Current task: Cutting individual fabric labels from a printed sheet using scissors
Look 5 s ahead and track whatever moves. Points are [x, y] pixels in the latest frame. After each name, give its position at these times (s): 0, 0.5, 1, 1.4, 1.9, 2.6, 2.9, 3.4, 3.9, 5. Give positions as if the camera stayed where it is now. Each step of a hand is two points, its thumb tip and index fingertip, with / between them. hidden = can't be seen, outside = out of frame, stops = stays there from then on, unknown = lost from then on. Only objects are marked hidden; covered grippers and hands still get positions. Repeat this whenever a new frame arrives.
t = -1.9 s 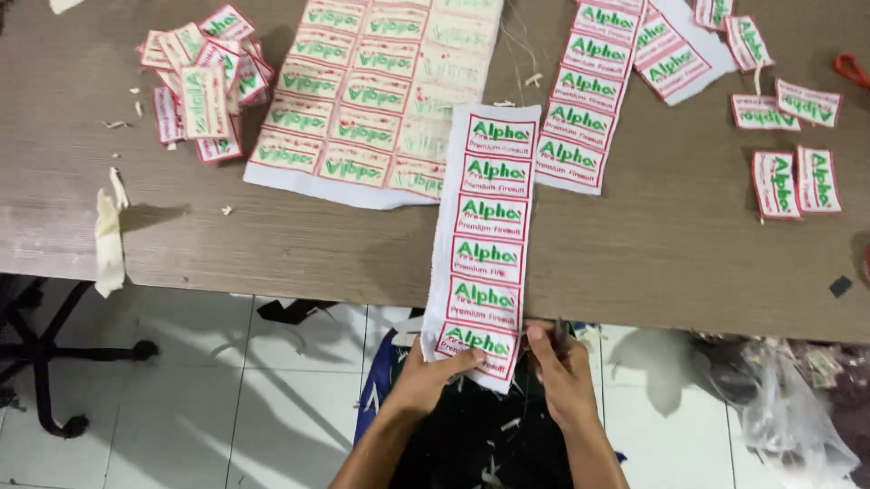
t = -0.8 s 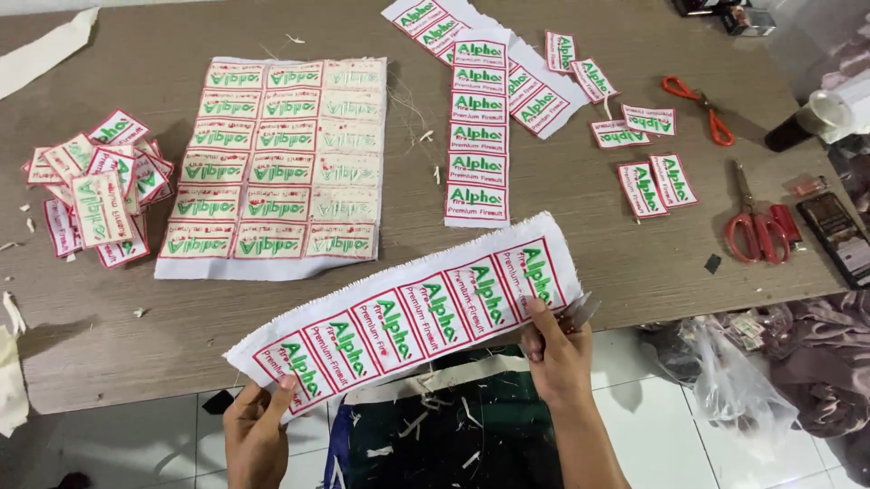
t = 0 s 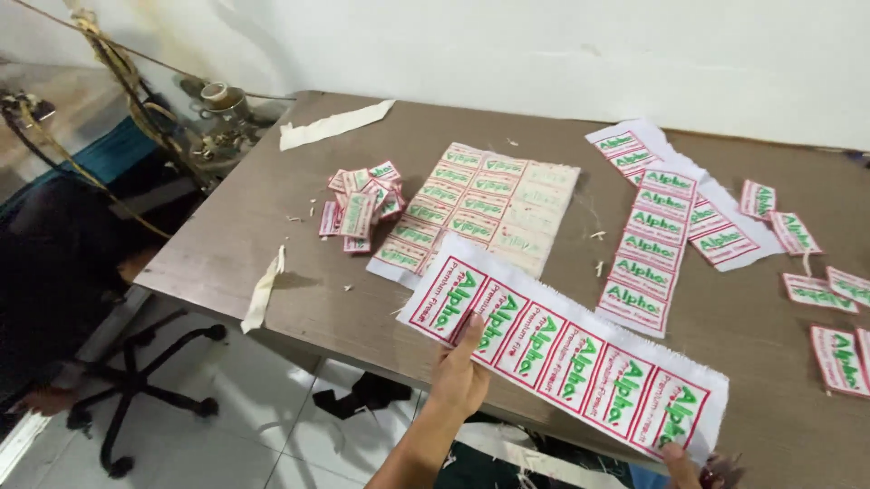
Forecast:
white fabric strip of Alpha labels: [560, 353] [554, 358] [590, 463] [567, 416] [562, 416] [566, 439] [569, 425] [595, 462] [598, 472] [608, 488]
small red-handled thread snips: [720, 471] [718, 473] [706, 447] [695, 410] [644, 452] [639, 436] [634, 432] [638, 430] [644, 430] [633, 427]
left hand: [480, 319]/[476, 296] [461, 319]/[462, 302] [415, 399]/[444, 330] [568, 403]/[566, 385] [563, 412]/[565, 390] [515, 354]/[525, 360] [537, 387]/[546, 384] [574, 418]/[586, 426] [578, 419]/[585, 439] [586, 426]/[600, 433]
right hand: [667, 434]/[691, 449] [672, 443]/[685, 474] [666, 443]/[663, 431] [637, 406]/[645, 364] [600, 429]/[623, 407] [594, 420]/[613, 450] [635, 418]/[635, 414] [612, 426]/[636, 418] [617, 426]/[644, 423] [603, 438]/[605, 392]

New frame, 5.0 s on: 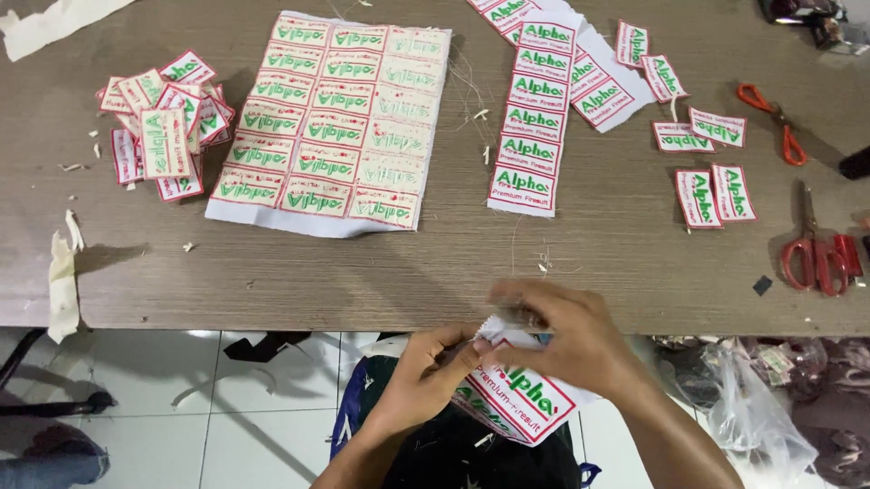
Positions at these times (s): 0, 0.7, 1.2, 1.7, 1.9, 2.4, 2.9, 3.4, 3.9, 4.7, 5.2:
white fabric strip of Alpha labels: [517, 390] [489, 316] [491, 292] [493, 303] [493, 305] [495, 332] [495, 336] [496, 336] [501, 337] [508, 308] [511, 293]
small red-handled thread snips: [533, 323] [568, 293] [577, 296] [523, 306] [521, 317] [520, 323] [528, 322] [538, 329] [557, 316] [587, 296] [511, 332]
left hand: [488, 341]/[503, 340] [378, 263]/[399, 236] [460, 287]/[422, 329] [467, 305]/[476, 304] [469, 313]/[479, 312] [471, 331]/[473, 347] [467, 330]/[474, 339] [475, 332]/[479, 344] [480, 332]/[446, 367] [469, 321]/[462, 285] [473, 328]/[476, 294]
right hand: [507, 341]/[503, 296] [519, 292]/[515, 298] [564, 303]/[565, 283] [506, 320]/[533, 295] [504, 324]/[531, 301] [500, 330]/[530, 310] [508, 330]/[540, 312] [515, 332]/[535, 318] [531, 332]/[565, 306] [577, 307]/[578, 305] [498, 346]/[526, 327]

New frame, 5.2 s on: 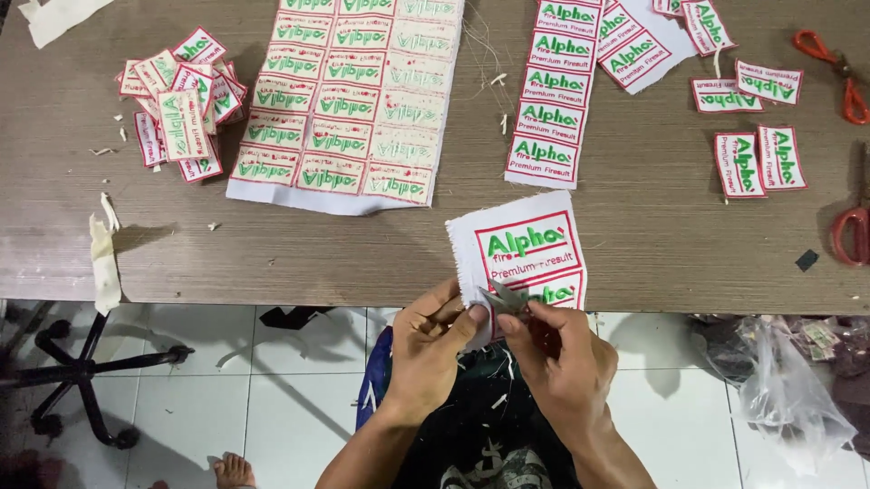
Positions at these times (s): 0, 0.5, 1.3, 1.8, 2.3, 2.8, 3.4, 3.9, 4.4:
white fabric strip of Alpha labels: [522, 274] [526, 301] [527, 281] [521, 287] [517, 311] [507, 316] [506, 314] [508, 312] [514, 309]
small red-handled thread snips: [523, 312] [584, 301] [594, 298] [589, 301] [539, 320] [503, 324] [530, 323] [530, 331] [554, 344]
left hand: [482, 310]/[487, 275] [491, 336]/[481, 281] [470, 305]/[458, 258] [409, 295]/[397, 247] [478, 309]/[495, 308] [482, 321]/[502, 324] [478, 318]/[487, 319] [482, 321]/[495, 315] [479, 321]/[494, 312]
right hand: [509, 326]/[539, 307] [541, 300]/[547, 304] [547, 283]/[546, 289] [535, 283]/[535, 299] [519, 332]/[551, 317] [507, 313]/[509, 296] [514, 334]/[541, 320] [517, 338]/[540, 328] [510, 345]/[546, 317]

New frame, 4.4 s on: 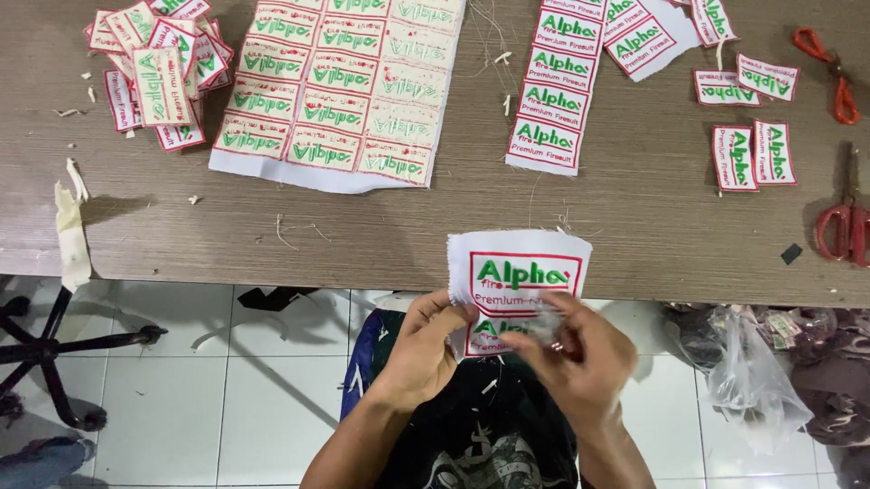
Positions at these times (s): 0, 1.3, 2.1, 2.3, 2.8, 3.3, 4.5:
white fabric strip of Alpha labels: [514, 296] [508, 292] [514, 290] [504, 297] [493, 304] [492, 307] [489, 293]
small red-handled thread snips: [555, 331] [553, 323] [543, 329] [614, 287] [560, 314] [552, 319] [520, 313]
left hand: [478, 307]/[493, 298] [486, 312]/[499, 303] [487, 323]/[503, 316] [481, 326]/[496, 316] [478, 306]/[489, 308] [478, 308]/[492, 299] [484, 313]/[486, 298]
right hand: [510, 332]/[547, 305] [527, 330]/[555, 304] [502, 330]/[555, 294] [572, 276]/[579, 252] [538, 315]/[567, 306] [530, 326]/[561, 314] [504, 322]/[525, 309]

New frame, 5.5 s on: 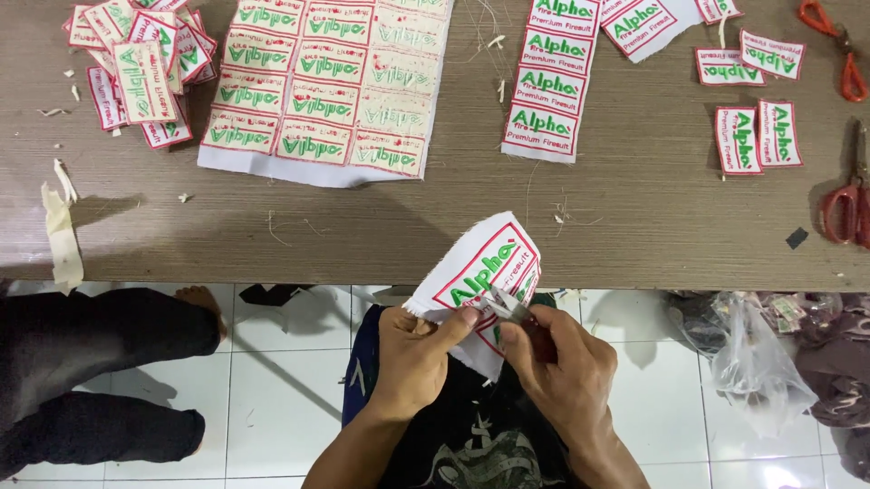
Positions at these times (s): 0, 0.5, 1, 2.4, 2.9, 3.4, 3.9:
white fabric strip of Alpha labels: [484, 292] [483, 292] [479, 291] [485, 309] [474, 307] stops
small red-handled thread snips: [521, 319] [518, 320] [504, 319] [617, 274] [555, 298] [525, 317] [522, 325]
right hand: [511, 327]/[530, 314] [504, 329]/[526, 316] [499, 329]/[516, 326] [577, 291]/[571, 264] [549, 305]/[559, 291] [509, 322]/[535, 305] [506, 336]/[531, 318]

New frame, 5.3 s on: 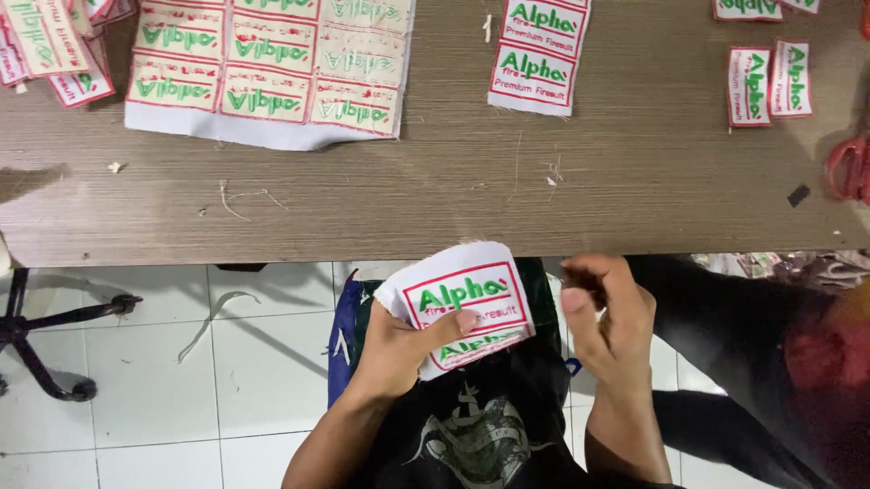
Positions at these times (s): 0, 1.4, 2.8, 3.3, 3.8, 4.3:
white fabric strip of Alpha labels: [459, 310] [485, 320] [476, 315] [476, 314] [480, 318] [480, 321]
small red-handled thread snips: [582, 281] [563, 298] [570, 332] [591, 320] [571, 305] [564, 313]
left hand: [486, 322]/[474, 280] [488, 310]/[463, 306] [492, 312]/[465, 277] [495, 310]/[485, 276] [502, 313]/[513, 293] [502, 319]/[508, 306]
right hand: [576, 285]/[570, 267] [555, 299]/[576, 288] [550, 336]/[570, 321] [571, 323]/[595, 306] [548, 306]/[577, 291] [543, 324]/[568, 299]

